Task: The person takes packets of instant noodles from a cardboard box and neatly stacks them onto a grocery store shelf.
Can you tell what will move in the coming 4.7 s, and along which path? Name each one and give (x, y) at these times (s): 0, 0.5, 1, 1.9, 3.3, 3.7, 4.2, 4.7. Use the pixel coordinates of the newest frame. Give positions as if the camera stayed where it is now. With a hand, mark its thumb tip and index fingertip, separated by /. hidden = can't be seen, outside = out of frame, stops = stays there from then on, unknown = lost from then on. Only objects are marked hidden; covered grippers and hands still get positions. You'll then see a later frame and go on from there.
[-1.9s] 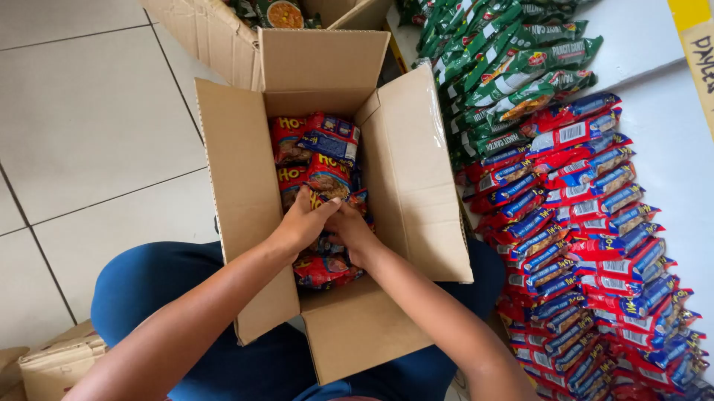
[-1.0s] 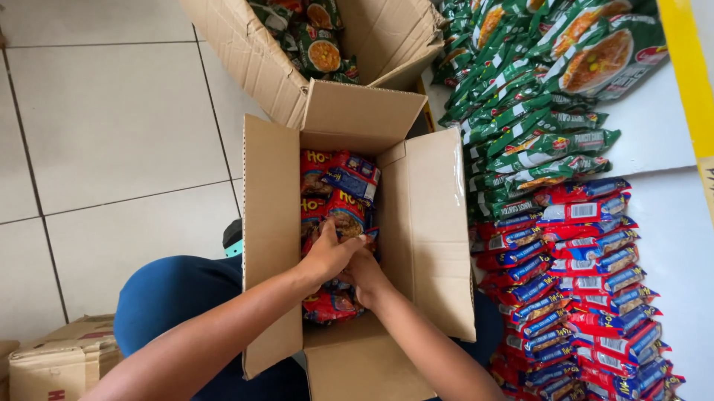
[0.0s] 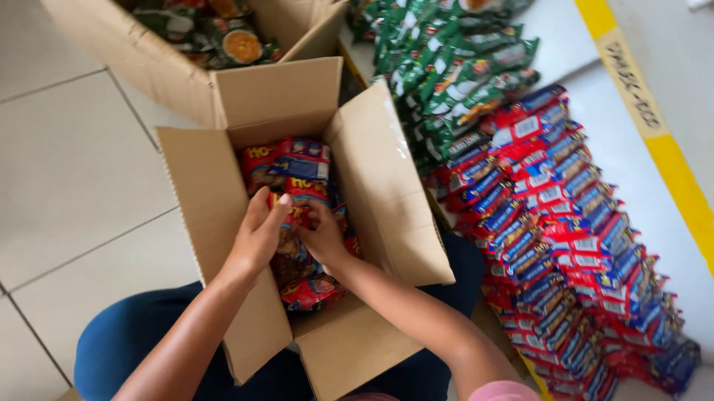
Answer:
red and blue Ho-Mi noodle packet: (290, 221) (298, 223) (379, 228) (595, 361) (577, 365) (588, 371) (608, 373) (608, 373)
left hand: (284, 198)/(265, 187) (294, 207)/(267, 192) (347, 214)/(331, 176) (580, 333)/(599, 329) (571, 353)/(571, 345) (593, 357)/(590, 346) (596, 364)/(589, 360) (451, 200)/(449, 193)
right hand: (292, 227)/(305, 204) (305, 230)/(309, 209) (394, 255)/(396, 221) (570, 389)/(609, 394) (545, 370)/(585, 371) (554, 390)/(591, 395) (565, 393)/(591, 389) (482, 303)/(493, 268)

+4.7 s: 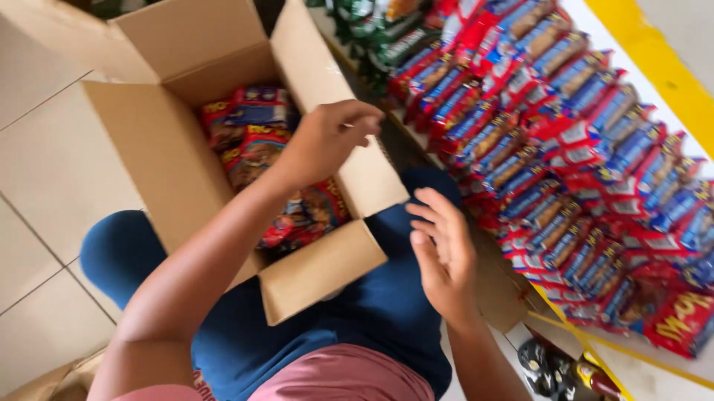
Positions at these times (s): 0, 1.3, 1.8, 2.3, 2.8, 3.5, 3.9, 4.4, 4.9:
red and blue Ho-Mi noodle packet: (258, 109) (269, 111) (249, 106) (303, 150) (473, 191) (654, 291) (638, 284) (622, 286) (615, 280)
left hand: (371, 124)/(377, 117) (250, 110)/(254, 106) (223, 101)/(223, 94) (265, 131)/(265, 123) (428, 174)/(437, 150) (632, 262)/(656, 252) (639, 264)/(642, 257) (629, 272)/(622, 261) (629, 268)/(622, 254)
right hand: (417, 233)/(430, 192) (292, 128)/(289, 113) (283, 122)/(288, 124) (332, 193)/(334, 166) (445, 240)/(478, 211) (560, 313)/(610, 312) (567, 304)/(613, 305) (569, 297)/(608, 296) (568, 291)/(599, 286)

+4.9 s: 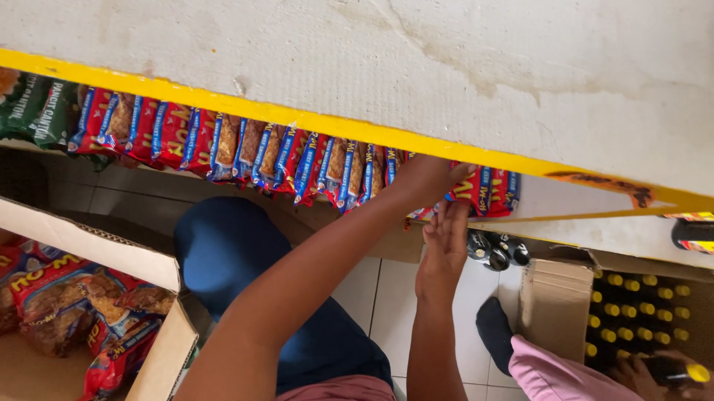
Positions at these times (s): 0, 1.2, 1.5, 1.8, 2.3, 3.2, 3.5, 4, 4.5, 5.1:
red and blue Ho-Mi noodle packet: (50, 287) (50, 287) (50, 287) (50, 287) (86, 244) (108, 241) (55, 256) (16, 299) (12, 310) (96, 292)
left hand: (473, 170)/(467, 155) (333, 192)/(339, 175) (106, 226)/(121, 202) (11, 268)/(37, 253) (57, 231)/(51, 220) (87, 248)/(99, 251) (20, 265)/(35, 269) outside outside/(25, 270) (91, 244)/(121, 224)
right hand: (430, 228)/(463, 201) (353, 264)/(375, 211) (192, 296)/(190, 235) (84, 307)/(59, 265) (104, 221)/(97, 199) (138, 226)/(135, 213) (112, 235)/(100, 215) (113, 269)/(89, 248) (145, 300)/(118, 259) (239, 297)/(238, 243)

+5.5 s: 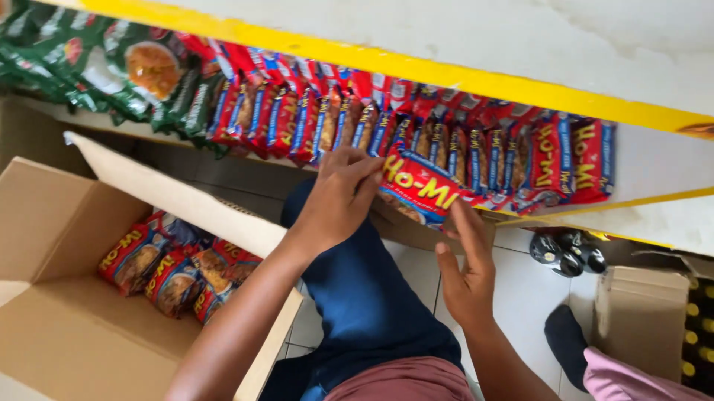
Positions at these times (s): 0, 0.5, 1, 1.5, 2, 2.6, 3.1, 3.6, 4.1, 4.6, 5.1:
red and blue Ho-Mi noodle packet: (419, 189) (505, 158) (517, 163) (515, 173) (509, 177) (523, 161) stops
red and blue Ho-Mi noodle packet: (214, 271) (214, 271) (214, 271) (214, 271) (214, 271) (214, 271) (214, 271) (244, 249) (245, 246) (227, 246) (231, 245)
left hand: (376, 176)/(380, 160) (475, 139)/(491, 122) (489, 146)/(496, 135) (496, 160)/(501, 141) (500, 159)/(502, 145) (499, 155)/(492, 133) (301, 219)/(302, 201) (220, 234)/(225, 233) (228, 237)/(224, 210) (208, 241)/(204, 242) (214, 253)/(218, 249)
right hand: (437, 245)/(454, 205) (486, 225)/(517, 189) (484, 215)/(527, 180) (490, 207)/(526, 170) (480, 202)/(515, 169) (504, 221)/(527, 185) (358, 252)/(347, 223) (247, 232)/(240, 216) (275, 247)/(271, 247) (258, 259)/(250, 253) (255, 249)/(257, 237)

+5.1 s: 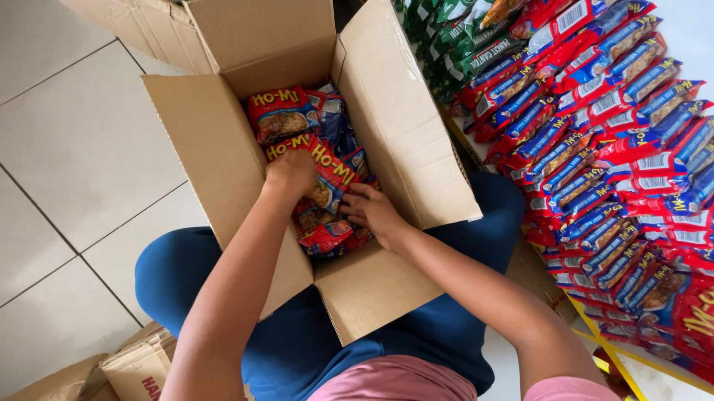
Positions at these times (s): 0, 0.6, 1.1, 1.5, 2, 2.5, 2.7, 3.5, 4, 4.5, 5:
red and blue Ho-Mi noodle packet: (328, 178) (331, 180) (328, 184) (341, 198) (446, 221) (550, 235) (582, 241) (603, 246) (585, 253) (578, 257) (590, 249)
left hand: (305, 173)/(305, 170) (311, 171)/(308, 168) (307, 161)/(302, 164) (311, 162)/(305, 167) (409, 196)/(405, 203) (537, 213)/(526, 206) (573, 216)/(571, 204) (610, 231)/(611, 219) (577, 228)/(593, 220) (575, 226)/(590, 217) (598, 237)/(599, 223)
right hand: (352, 199)/(350, 186) (348, 207)/(350, 187) (358, 207)/(353, 187) (376, 225)/(374, 194) (454, 278)/(481, 238) (536, 287)/(573, 260) (556, 286)/(595, 266) (565, 264)/(617, 256) (571, 261)/(620, 250) (559, 256)/(607, 247) (563, 262)/(617, 253)

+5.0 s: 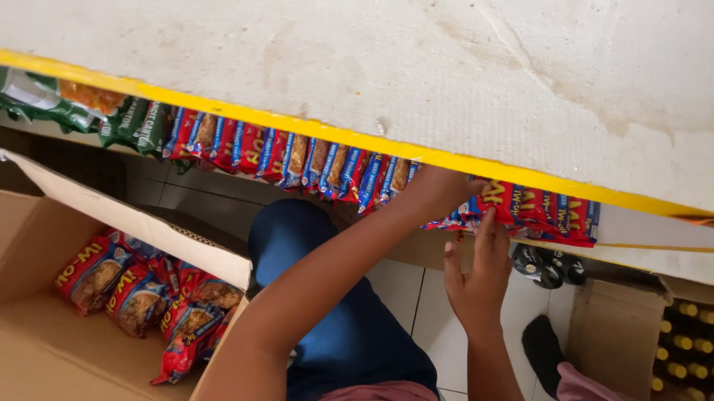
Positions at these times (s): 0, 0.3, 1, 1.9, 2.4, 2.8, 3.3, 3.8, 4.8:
red and blue Ho-Mi noodle packet: (489, 202) (500, 189) (570, 156) stops
red and blue Ho-Mi noodle packet: (137, 301) (137, 301) (137, 301) (172, 266) (180, 261) (189, 258) (189, 253) (141, 266) (242, 275)
left hand: (485, 187)/(482, 169) (485, 195)/(488, 161) (278, 240)/(277, 209) (148, 239)/(164, 250) (161, 244)/(183, 257) (160, 246)/(181, 259) (160, 247)/(178, 258) (117, 265)/(154, 253) (212, 253)/(249, 224)
right hand: (449, 246)/(492, 208) (459, 255)/(505, 220) (336, 282)/(346, 231) (199, 238)/(186, 224) (214, 240)/(206, 226) (230, 232)/(226, 219) (227, 230)/(223, 220) (198, 249)/(185, 220) (332, 294)/(336, 236)

